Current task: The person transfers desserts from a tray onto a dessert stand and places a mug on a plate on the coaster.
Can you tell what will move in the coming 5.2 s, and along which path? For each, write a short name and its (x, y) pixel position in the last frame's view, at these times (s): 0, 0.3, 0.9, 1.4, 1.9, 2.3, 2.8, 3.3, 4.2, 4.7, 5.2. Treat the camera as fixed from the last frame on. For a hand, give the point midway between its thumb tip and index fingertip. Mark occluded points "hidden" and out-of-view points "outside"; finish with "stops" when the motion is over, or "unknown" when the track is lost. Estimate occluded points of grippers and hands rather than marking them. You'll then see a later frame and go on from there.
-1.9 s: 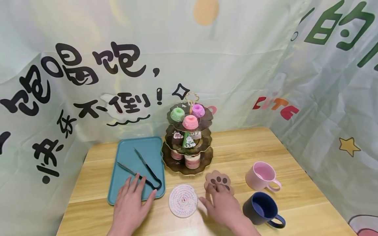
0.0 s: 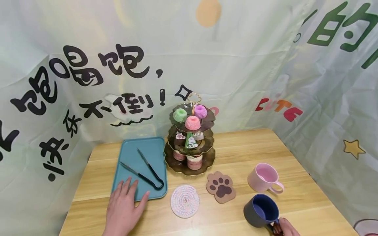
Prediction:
dark blue mug: (262, 210) (259, 210) (214, 196) (190, 192) stops
pink mug: (263, 178) (263, 178) (263, 178) (263, 178) (263, 178) (263, 178) (263, 178) (263, 178) (262, 177) (246, 177) hidden
right hand: (288, 224) (283, 224) (239, 204) (213, 197) (211, 196) (209, 194) (258, 176) (293, 178) (283, 188) (268, 183) unknown

